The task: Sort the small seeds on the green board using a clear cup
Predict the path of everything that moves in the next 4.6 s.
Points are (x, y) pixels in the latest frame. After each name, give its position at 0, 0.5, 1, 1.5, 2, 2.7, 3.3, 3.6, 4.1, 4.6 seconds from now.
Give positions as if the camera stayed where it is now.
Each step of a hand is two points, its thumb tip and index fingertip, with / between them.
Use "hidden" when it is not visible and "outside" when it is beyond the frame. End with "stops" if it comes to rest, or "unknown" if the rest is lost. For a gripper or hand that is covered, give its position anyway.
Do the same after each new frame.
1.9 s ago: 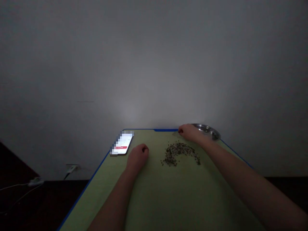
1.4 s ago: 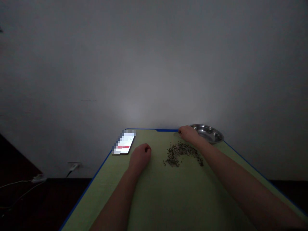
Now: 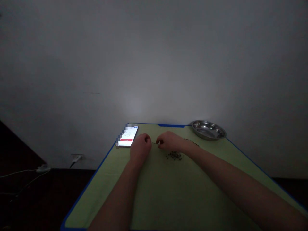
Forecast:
clear plastic semicircular protractor: (157, 146) (157, 154) (166, 169) (181, 173) (188, 148) (191, 161) (191, 166) (193, 159) (206, 180) (195, 171)
pile of small mixed seeds: (178, 151) (178, 151) (184, 148) (183, 147) (183, 147) (185, 146) stops
right hand: (160, 146)/(156, 144) (163, 152)/(157, 154) (175, 168)/(171, 171) (191, 170)/(183, 172) (192, 147)/(186, 146) (197, 163)/(191, 162) (197, 167)/(191, 167) (199, 160)/(194, 160) (207, 176)/(203, 177) (193, 165)/(190, 166)

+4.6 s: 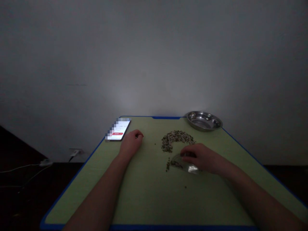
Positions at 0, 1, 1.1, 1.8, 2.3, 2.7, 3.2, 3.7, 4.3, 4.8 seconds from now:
clear plastic semicircular protractor: (185, 164) (192, 163) (194, 158) (184, 154) (173, 141) (198, 147) (188, 147) (181, 134) (169, 142) (207, 132)
pile of small mixed seeds: (176, 139) (176, 139) (176, 139) (172, 139) (171, 139) (176, 140) (175, 139) (173, 138) (166, 140) (175, 137)
right hand: (184, 158)/(181, 160) (191, 158)/(190, 160) (189, 154)/(187, 156) (179, 148)/(178, 151) (172, 137)/(172, 139) (199, 144)/(198, 146) (188, 144)/(187, 145) (180, 131)/(179, 131) (168, 138)/(168, 139) (204, 129)/(202, 131)

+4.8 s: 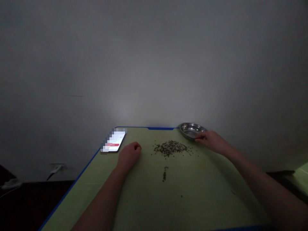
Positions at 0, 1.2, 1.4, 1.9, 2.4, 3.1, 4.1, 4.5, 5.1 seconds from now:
clear plastic semicircular protractor: (199, 142) (205, 157) (204, 159) (179, 162) (186, 151) (189, 153) (177, 161) (180, 157) (178, 159)
right hand: (196, 140)/(195, 141) (207, 156)/(205, 157) (205, 158)/(201, 156) (184, 165)/(181, 163) (189, 152)/(184, 148) (191, 152)/(189, 152) (180, 162)/(178, 162) (182, 156)/(178, 156) (180, 156)/(177, 158)

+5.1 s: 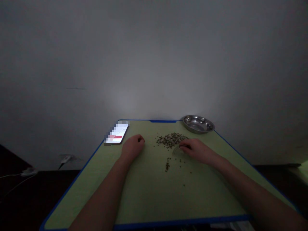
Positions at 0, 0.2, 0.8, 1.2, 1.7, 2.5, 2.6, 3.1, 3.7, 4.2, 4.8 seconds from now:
clear plastic semicircular protractor: (180, 151) (181, 151) (175, 156) (175, 154) (175, 154) (173, 157) (173, 157) (173, 159) (176, 153) (175, 154) (179, 150)
right hand: (182, 147)/(179, 150) (183, 147)/(180, 150) (178, 152)/(174, 154) (176, 149)/(173, 152) (177, 150)/(172, 152) (176, 153)/(171, 154) (176, 153)/(171, 154) (175, 154)/(171, 156) (179, 148)/(174, 149) (177, 150)/(172, 151) (182, 146)/(178, 148)

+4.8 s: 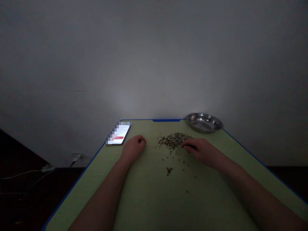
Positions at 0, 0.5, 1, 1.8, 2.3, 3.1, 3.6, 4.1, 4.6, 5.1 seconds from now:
clear plastic semicircular protractor: (182, 151) (184, 153) (182, 157) (175, 162) (174, 167) (181, 171) (180, 163) stops
right hand: (184, 148)/(181, 150) (187, 148)/(184, 152) (185, 152)/(183, 156) (178, 158)/(175, 161) (178, 159)/(175, 163) (182, 163)/(182, 167) (184, 158)/(183, 162) (181, 156)/(180, 160) stops

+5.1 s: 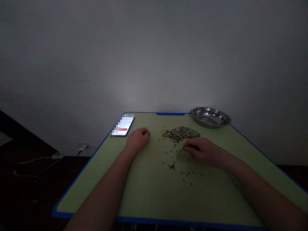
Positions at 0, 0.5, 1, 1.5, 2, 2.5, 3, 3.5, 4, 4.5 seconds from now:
clear plastic semicircular protractor: (183, 156) (182, 156) (181, 160) (179, 159) (178, 159) (183, 154) (181, 156) (185, 148) (185, 149) (186, 151)
right hand: (186, 149)/(186, 154) (185, 149)/(185, 154) (184, 154)/(183, 158) (182, 153)/(181, 157) (181, 153)/(180, 157) (185, 149)/(186, 154) (184, 150)/(185, 155) (188, 143)/(187, 147) (188, 144)/(187, 148) (188, 145)/(188, 150)

